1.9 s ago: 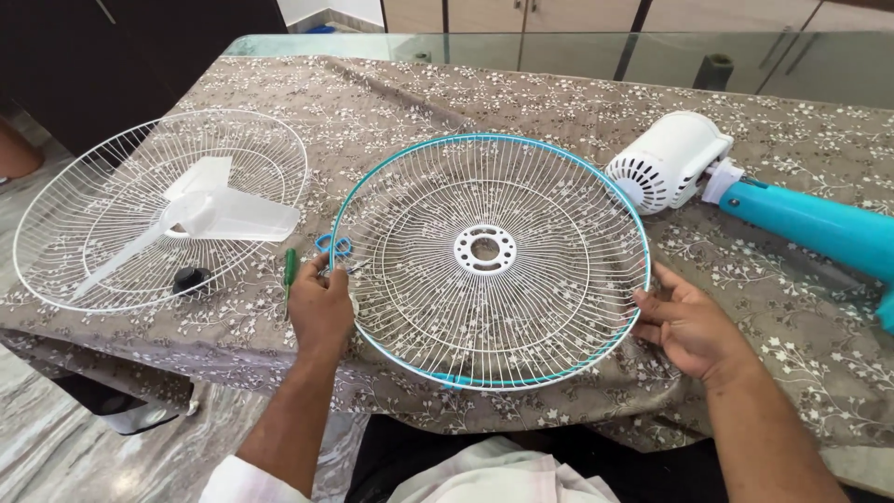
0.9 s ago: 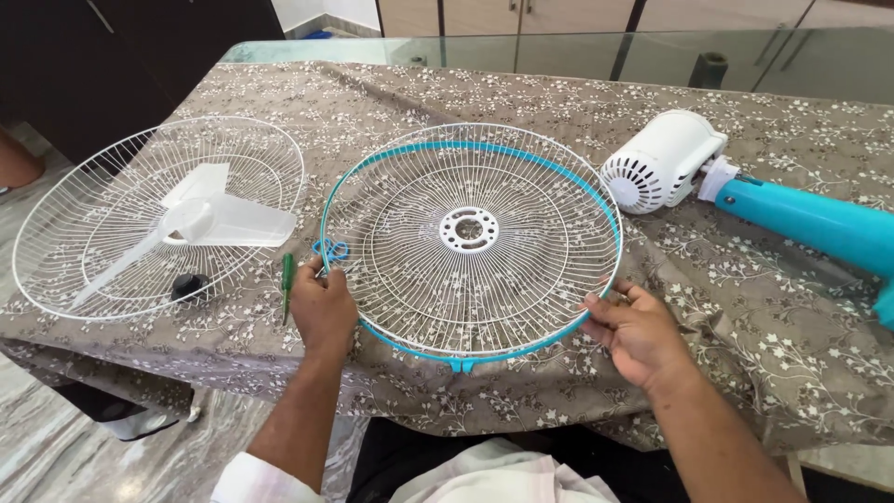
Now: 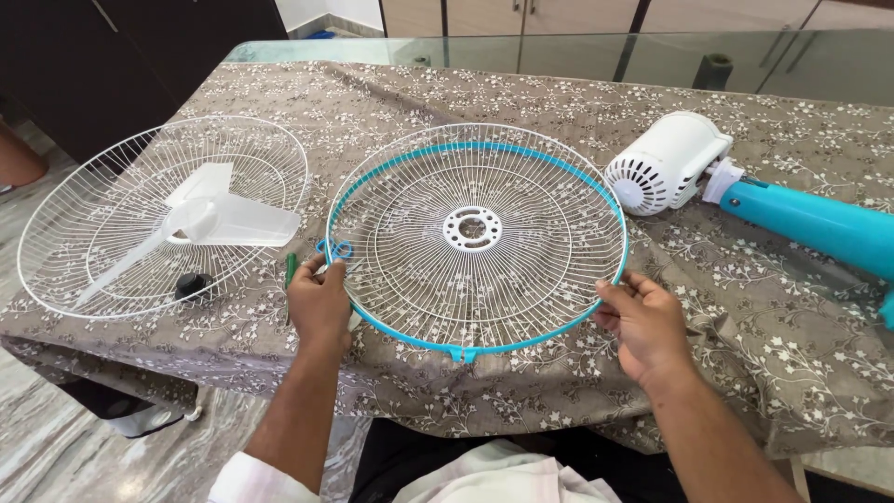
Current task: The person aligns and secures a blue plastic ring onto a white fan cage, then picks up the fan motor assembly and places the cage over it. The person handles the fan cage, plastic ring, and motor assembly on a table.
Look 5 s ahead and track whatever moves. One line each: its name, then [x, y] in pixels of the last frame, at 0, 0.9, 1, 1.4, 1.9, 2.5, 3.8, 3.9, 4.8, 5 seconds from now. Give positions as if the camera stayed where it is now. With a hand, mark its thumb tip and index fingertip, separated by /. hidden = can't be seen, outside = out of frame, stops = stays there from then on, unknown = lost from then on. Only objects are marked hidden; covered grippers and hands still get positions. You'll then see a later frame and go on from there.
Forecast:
white wire fan cage with perforated hub: [472, 229] [472, 230] [473, 231] [475, 254] [474, 262] stops
blue plastic ring: [476, 249] [476, 250] [476, 250] [481, 276] [480, 287] [481, 284] [482, 276] [482, 278] [486, 287] [485, 288]
left hand: [341, 263]/[330, 255] [346, 273]/[333, 254] [346, 275]/[332, 255] [335, 301]/[326, 276] [336, 300]/[325, 283] [330, 292]/[319, 284] [322, 276]/[319, 270] [324, 278]/[320, 272] [331, 295]/[324, 284] [329, 293]/[325, 284]
right hand: [601, 284]/[604, 276] [606, 273]/[612, 258] [608, 265]/[613, 249] [627, 250]/[627, 245] [630, 277]/[628, 251] [642, 275]/[640, 253] [638, 261]/[638, 244] [641, 268]/[640, 250] [644, 283]/[645, 259] [645, 283]/[644, 259]

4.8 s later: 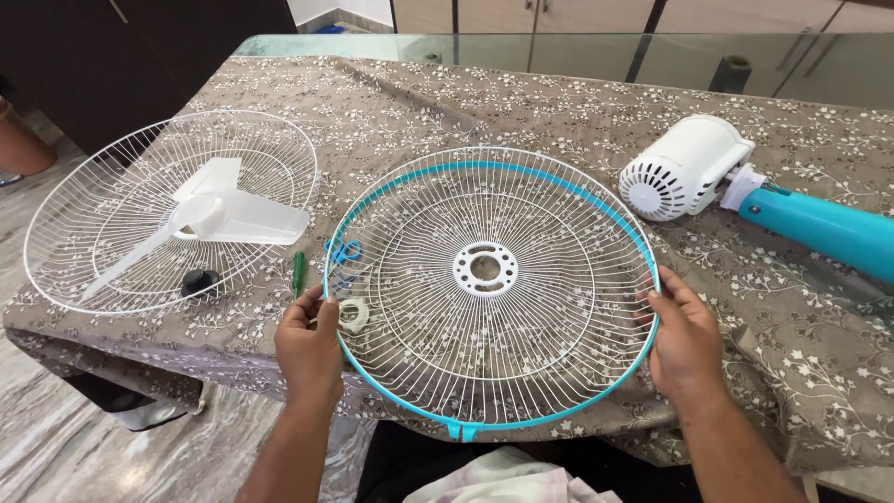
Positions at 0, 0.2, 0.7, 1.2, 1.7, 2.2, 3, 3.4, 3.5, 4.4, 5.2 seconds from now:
white wire fan cage with perforated hub: [485, 268] [484, 267] [483, 267] [488, 263] [498, 281] [566, 337] [551, 334] [553, 338] [554, 339] [549, 336] [538, 339]
blue plastic ring: [492, 295] [491, 295] [490, 293] [497, 289] [509, 313] [587, 369] [570, 371] [571, 376] [572, 377] [565, 365] [553, 361]
left hand: [332, 299]/[326, 288] [331, 298]/[327, 288] [330, 272]/[326, 268] [338, 244]/[345, 259] [330, 247]/[345, 280] [398, 356]/[391, 393] [393, 268]/[383, 315] [393, 288]/[391, 305] [394, 290]/[389, 305] [414, 294]/[388, 278] [405, 231]/[404, 249]
right hand: [655, 294]/[656, 268] [656, 294]/[654, 269] [643, 274]/[655, 251] [647, 250]/[638, 247] [660, 272]/[653, 259] [716, 285]/[699, 274] [700, 284]/[692, 272] [701, 285]/[692, 273] [702, 285]/[692, 273] [692, 275]/[699, 271] [689, 282]/[687, 271]

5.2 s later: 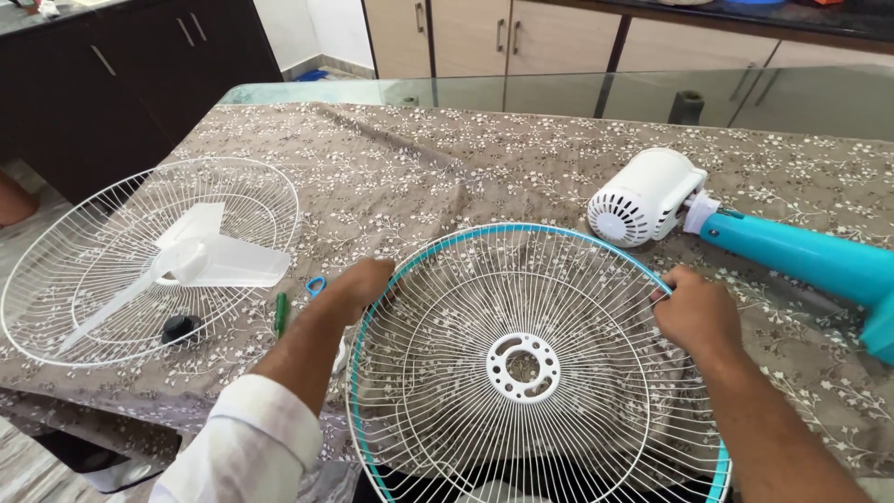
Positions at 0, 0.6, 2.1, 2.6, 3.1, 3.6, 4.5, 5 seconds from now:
white wire fan cage with perforated hub: [522, 367] [523, 365] [520, 375] [525, 384] [539, 389] [547, 396] [558, 397] [550, 383]
blue plastic ring: [538, 388] [537, 386] [535, 397] [540, 403] [556, 404] [565, 406] [579, 417] [566, 400]
left hand: [387, 266]/[387, 283] [406, 249]/[392, 280] [419, 253]/[412, 273] [402, 264]/[401, 289] [390, 279]/[390, 307] [382, 310]/[392, 335] [386, 381]/[390, 390] [385, 370]/[392, 376]
right hand: [662, 303]/[659, 293] [661, 303]/[659, 293] [650, 273]/[660, 289] [655, 288]/[661, 302] [685, 299]/[691, 314] [708, 318]/[709, 330] [724, 346]/[727, 345] [725, 371]/[730, 340]

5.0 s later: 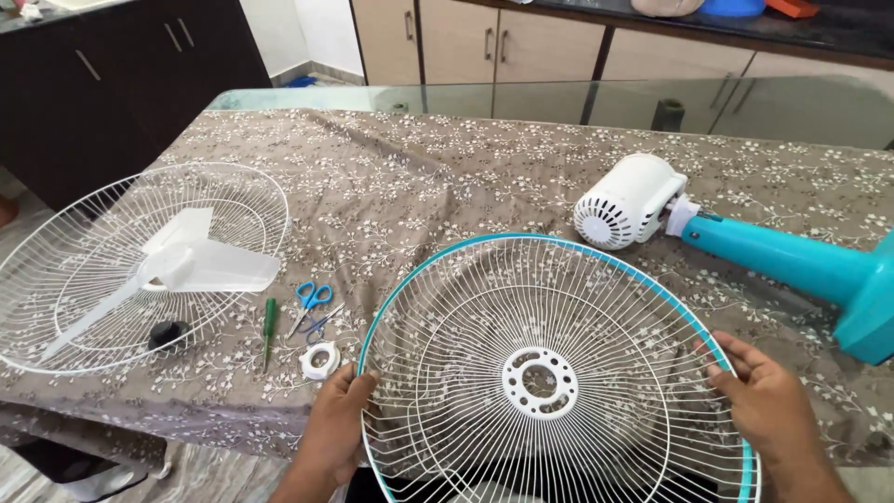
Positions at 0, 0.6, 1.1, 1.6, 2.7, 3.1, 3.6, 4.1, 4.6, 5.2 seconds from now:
blue plastic ring: [555, 400] [570, 400] [565, 396] [567, 396] [559, 395] [562, 395] [561, 408] [562, 410] [564, 408] [574, 378]
left hand: [374, 372]/[382, 377] [385, 367]/[387, 327] [385, 371]/[387, 329] [372, 338]/[381, 333] [409, 276]/[403, 299] [413, 269]/[417, 280] [410, 291]/[395, 315] [405, 291]/[393, 308] [385, 303]/[379, 339] [365, 299]/[362, 332]
right hand: [708, 370]/[713, 340] [705, 297]/[691, 330] [667, 288]/[662, 290] [670, 279]/[669, 282] [664, 277]/[672, 282] [668, 274]/[674, 279] [669, 297]/[679, 306] [697, 312]/[707, 325] [721, 330]/[736, 352] [766, 324]/[775, 346]

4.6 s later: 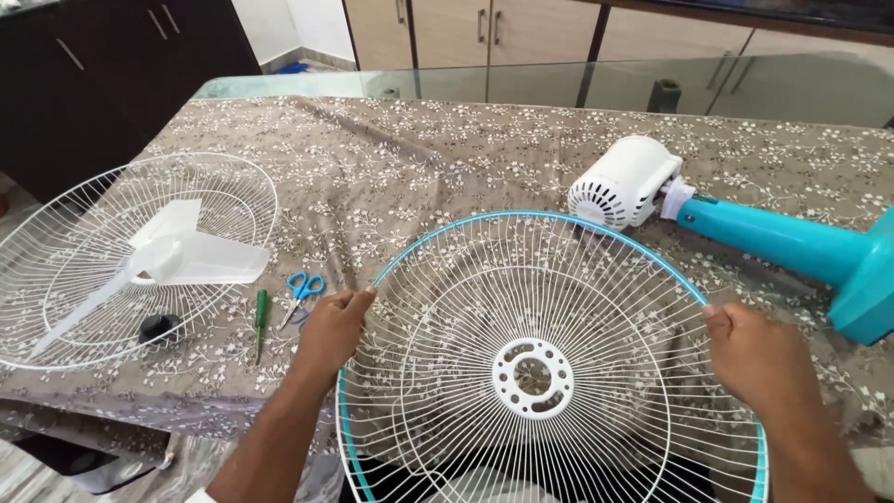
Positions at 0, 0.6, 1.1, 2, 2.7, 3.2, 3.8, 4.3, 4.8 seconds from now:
white wire fan cage with perforated hub: [532, 377] [537, 357] [548, 373] [550, 326] [518, 291] [523, 293] [461, 297] [449, 292] [447, 291]
blue plastic ring: [552, 390] [561, 360] [573, 381] [572, 342] [531, 304] [535, 301] [466, 308] [449, 306] [449, 307]
left hand: [371, 290]/[366, 327] [349, 286]/[348, 319] [359, 328]/[353, 364] [370, 330]/[378, 336] [359, 302]/[363, 313] [360, 302]/[364, 314] [301, 320]/[304, 329] [294, 318]/[297, 327] [295, 316]/[295, 321]
right hand: [708, 309]/[723, 331] [752, 301]/[761, 324] [766, 329]/[772, 367] [756, 294]/[767, 318] [696, 258]/[700, 271] [719, 298]/[707, 293] [633, 287]/[625, 280] [608, 292]/[600, 291] [609, 291]/[597, 291]

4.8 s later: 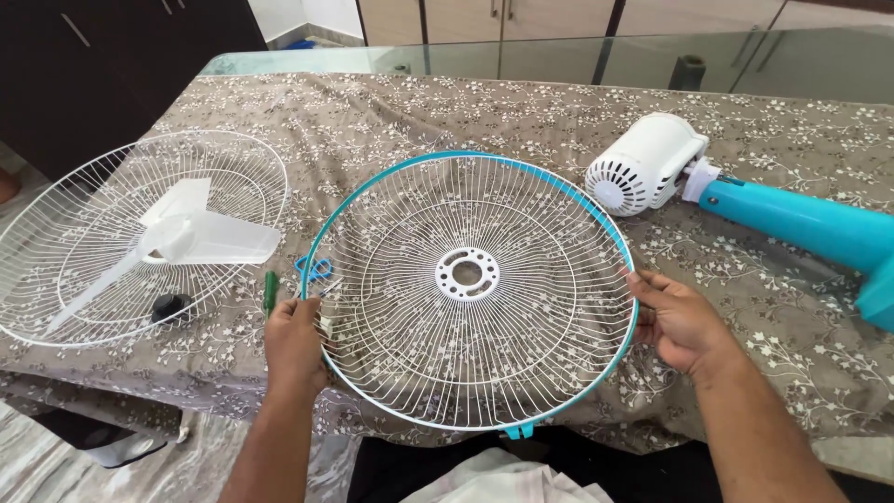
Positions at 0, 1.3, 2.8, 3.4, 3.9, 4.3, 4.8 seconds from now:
white wire fan cage with perforated hub: [467, 274] [468, 276] [468, 266] [468, 267] [466, 262] [470, 265] [532, 310]
blue plastic ring: [468, 291] [473, 304] [473, 284] [470, 283] [471, 277] [476, 281] [553, 338]
left hand: [315, 296]/[315, 301] [311, 296]/[307, 289] [318, 273]/[317, 265] [318, 271]/[320, 264] [307, 266]/[316, 258] [315, 274]/[322, 262] [366, 362]/[382, 388]
right hand: [632, 277]/[619, 278] [630, 276]/[631, 255] [627, 253]/[629, 236] [616, 254]/[623, 239] [616, 263]/[626, 237] [619, 262]/[627, 238] [662, 246]/[661, 225]

